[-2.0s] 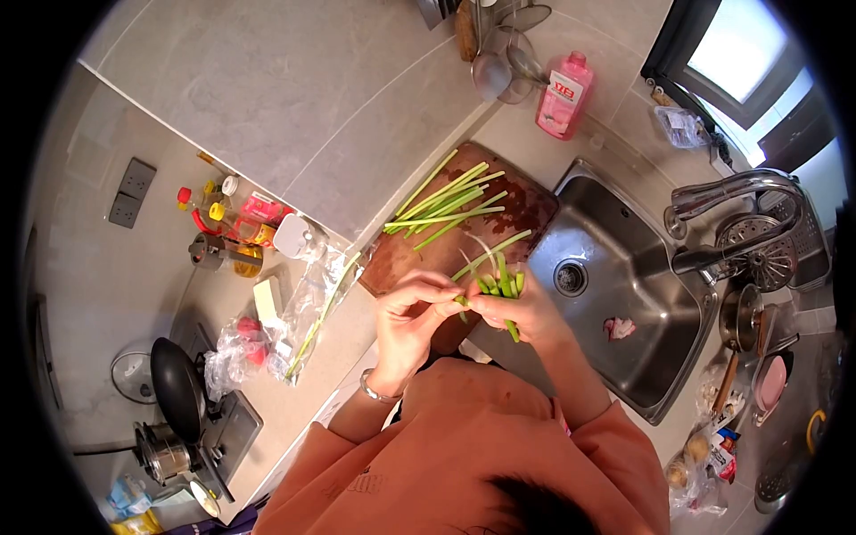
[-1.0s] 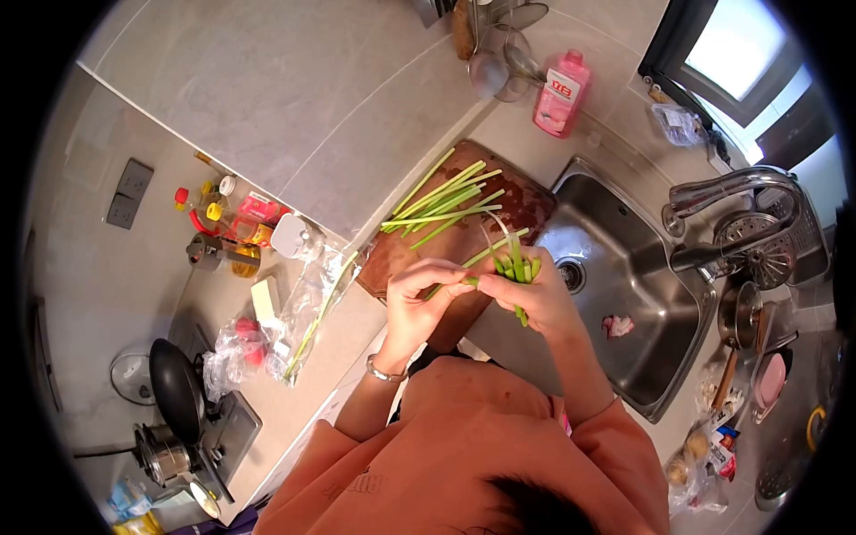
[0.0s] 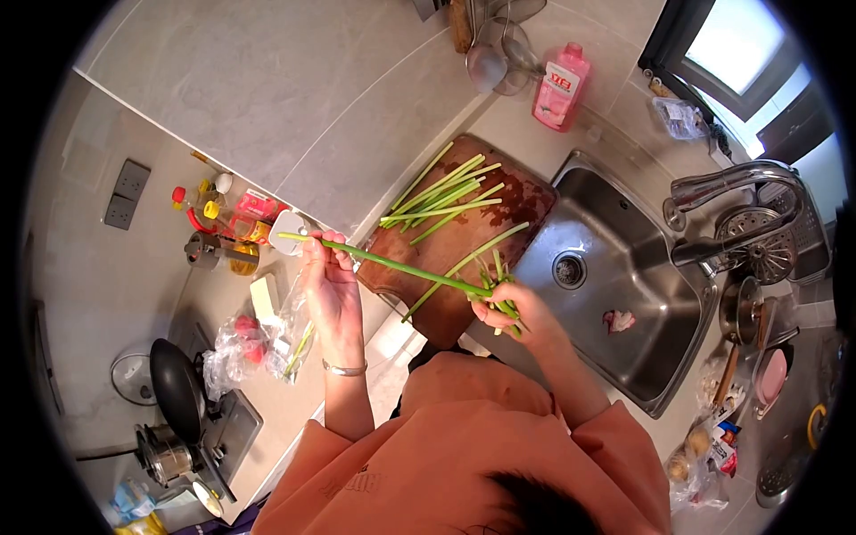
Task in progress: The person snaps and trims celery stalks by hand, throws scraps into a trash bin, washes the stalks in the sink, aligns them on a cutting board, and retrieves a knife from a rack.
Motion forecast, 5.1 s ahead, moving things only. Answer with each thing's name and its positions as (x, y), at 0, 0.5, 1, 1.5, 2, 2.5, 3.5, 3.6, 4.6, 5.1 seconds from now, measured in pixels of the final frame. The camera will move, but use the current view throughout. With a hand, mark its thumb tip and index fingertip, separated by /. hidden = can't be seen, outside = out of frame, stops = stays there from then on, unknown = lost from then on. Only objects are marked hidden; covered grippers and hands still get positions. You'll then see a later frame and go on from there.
single celery stalk: (388, 262) (399, 264) (403, 291) (457, 300) (454, 310) (459, 299) (449, 204) hidden hidden hidden
single celery stalk: (461, 263) (461, 263) (461, 263) (461, 263) (461, 263) (461, 263) (461, 263) (482, 245) (403, 304) (437, 319)
handful of celery scraps: (500, 292) (502, 290) (504, 297) (497, 298) (490, 311) (504, 295) (579, 309) (578, 307) (523, 287) (521, 303)
left hand: (311, 246)/(317, 234) (398, 279)/(383, 275) (473, 309)/(476, 293) (473, 303)/(475, 291) (467, 316)/(473, 308) (467, 305)/(466, 289) (486, 199)/(494, 185) (501, 227)/(501, 214) (490, 304)/(493, 290) (478, 312)/(478, 302)
right hand: (492, 296)/(482, 310) (478, 290)/(486, 312) (483, 305)/(493, 329) (488, 304)/(475, 319) (466, 321)/(466, 338) (470, 307)/(470, 305) (578, 297)/(569, 297) (576, 293)/(567, 293) (501, 297)/(505, 308) (497, 309)/(490, 327)

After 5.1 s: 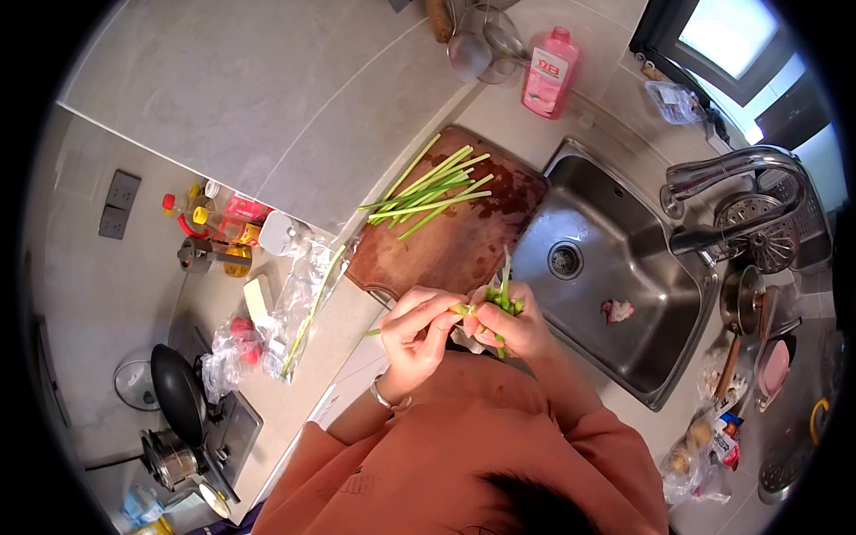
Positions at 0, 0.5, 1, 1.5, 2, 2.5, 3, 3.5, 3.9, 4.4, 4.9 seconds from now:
single celery stalk: (421, 318) (380, 295) (399, 282) (408, 271) (433, 308) (462, 295) (463, 296) (462, 307) (463, 296) (434, 302) (367, 251)
handful of celery scraps: (503, 302) (524, 285) (509, 304) (508, 296) (522, 298) (519, 305) (521, 290) (507, 303) (509, 298) (494, 291) (589, 313)
left hand: (458, 313)/(459, 302) (313, 283)/(321, 261) (272, 262)/(280, 257) (456, 326)/(459, 296) (467, 309)/(471, 298) (473, 292)/(476, 287) (468, 301)/(473, 293) (470, 310)/(472, 307) (468, 298)/(472, 295) (437, 257)/(442, 250) (333, 199)/(355, 186)
right hand: (476, 309)/(472, 328) (505, 275)/(503, 291) (501, 303)/(493, 320) (482, 312)/(488, 322) (494, 323)/(500, 324) (472, 307)/(481, 302) (495, 311)/(489, 279) (478, 331)/(469, 297) (468, 302)/(469, 280) (453, 294)/(468, 291) (576, 301)/(576, 301)

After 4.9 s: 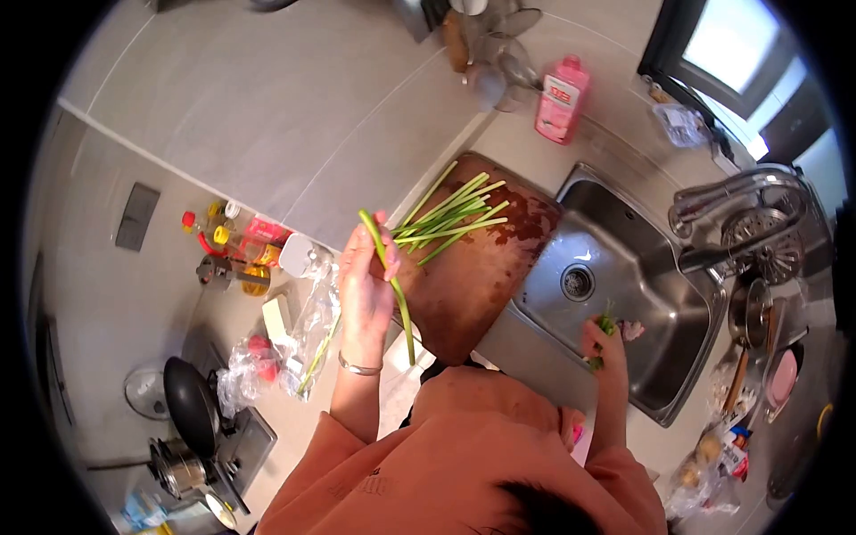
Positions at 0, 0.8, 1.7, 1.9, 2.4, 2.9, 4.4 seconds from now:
single celery stalk: (393, 278) (478, 257) (486, 235) (481, 232) (489, 213) (451, 226) hidden
handful of celery scraps: (601, 334) (600, 489) (580, 460) hidden hidden hidden hidden
left hand: (362, 230)/(383, 218) (441, 194)/(453, 193) (442, 200)/(450, 210) (434, 202)/(443, 207) (411, 225)/(417, 229) (402, 262)/(404, 254) (511, 436)/(515, 428)
right hand: (589, 324)/(589, 323) (614, 486)/(613, 481) (581, 455)/(579, 454) (577, 454)/(575, 453) (548, 482)/(546, 480) (508, 499)/(508, 494) (535, 452)/(538, 454)

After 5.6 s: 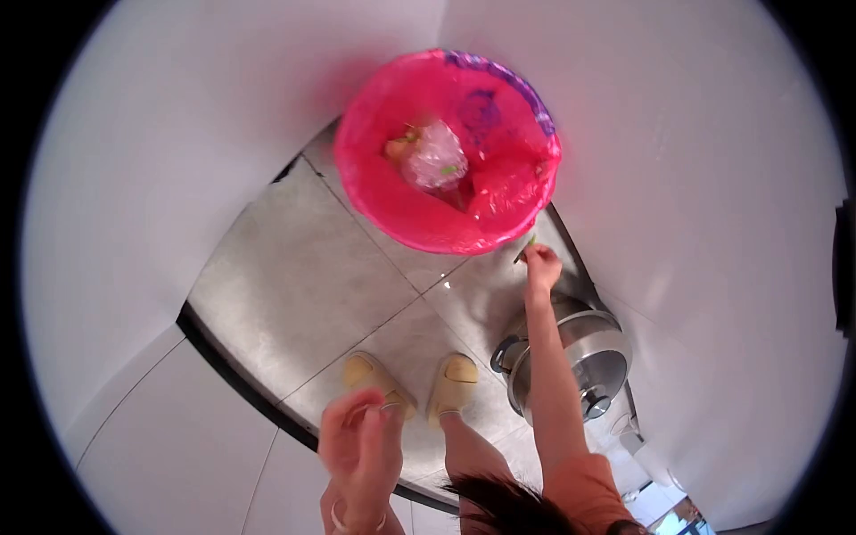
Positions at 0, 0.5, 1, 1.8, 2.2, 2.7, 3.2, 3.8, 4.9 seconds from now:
small celery piece: (526, 249) (535, 204) hidden hidden hidden hidden hidden hidden hidden
left hand: (372, 414)/(364, 390) (309, 490)/(300, 471) unknown
right hand: (529, 245)/(533, 246) (522, 186)/(526, 175) unknown

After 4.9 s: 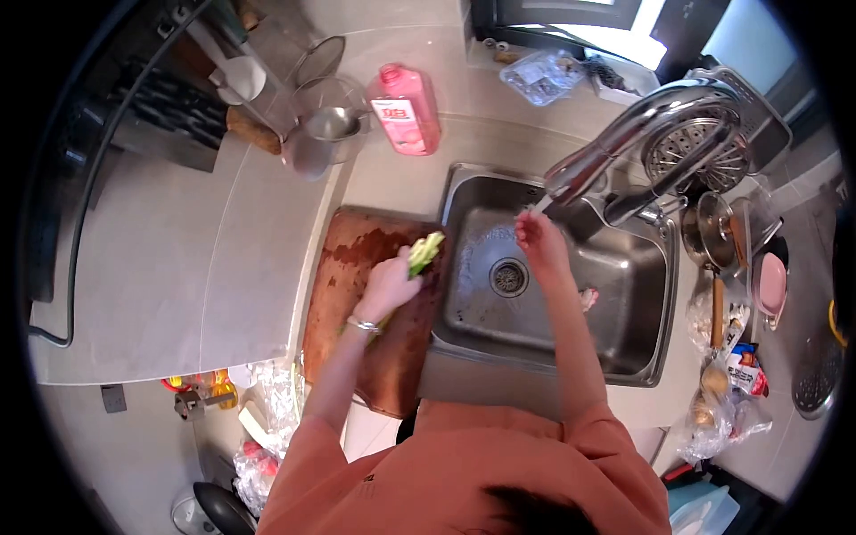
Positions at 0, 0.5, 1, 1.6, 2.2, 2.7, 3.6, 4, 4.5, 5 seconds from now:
bunch of celery stalks: (405, 274) (505, 268) (493, 277) (505, 268) (503, 229) (493, 219) (494, 208) (501, 227) (510, 270) (498, 268)
left hand: (415, 275)/(406, 258) (542, 247)/(535, 206) (526, 252)/(516, 215) (525, 239)/(517, 221) (516, 214)/(528, 214) (489, 183)/(496, 190) (514, 202)/(514, 196) (512, 207)/(520, 217) (530, 251)/(532, 254) (528, 255)/(525, 260)
right hand: (535, 212)/(521, 216) (535, 203)/(536, 200) (516, 203)/(519, 207) (526, 210)/(518, 213) (525, 228)/(524, 239) (530, 234)/(527, 246) (529, 227)/(524, 239) (523, 246)/(529, 258) (517, 215)/(526, 200) (510, 208)/(513, 207)

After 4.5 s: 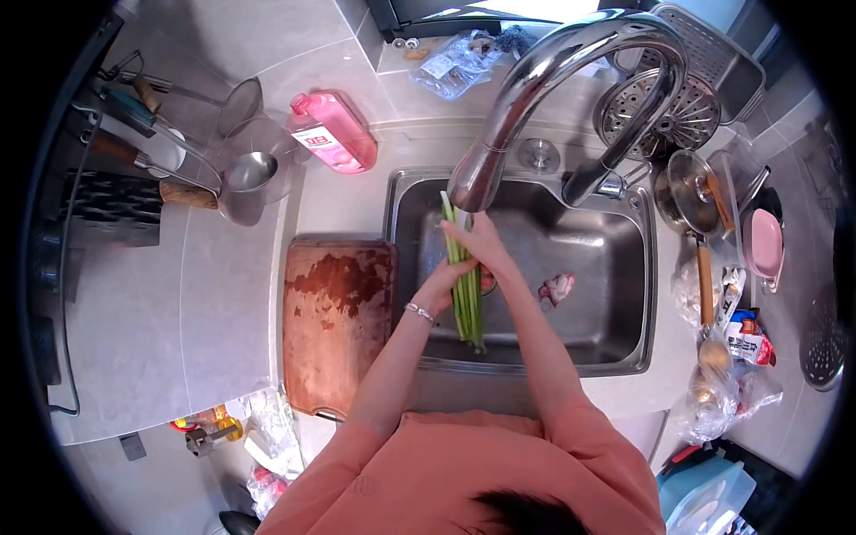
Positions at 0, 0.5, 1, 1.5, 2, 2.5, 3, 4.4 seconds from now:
bunch of celery stalks: (464, 274) (453, 272) (451, 270) (458, 268) (448, 245) (460, 243) (472, 246) (466, 254)
left hand: (474, 255)/(479, 257) (471, 260)/(470, 265) (471, 262)/(470, 265) (476, 253)/(476, 252) (452, 229)/(457, 221) (419, 216)/(467, 207) (430, 216)/(474, 210) (479, 243)/(475, 228)
right hand: (453, 219)/(465, 200) (454, 209)/(460, 207) (450, 207)/(454, 198) (456, 204)/(460, 193) (460, 230)/(475, 217) (448, 229)/(463, 210) (449, 231)/(465, 211) (435, 220)/(449, 218)

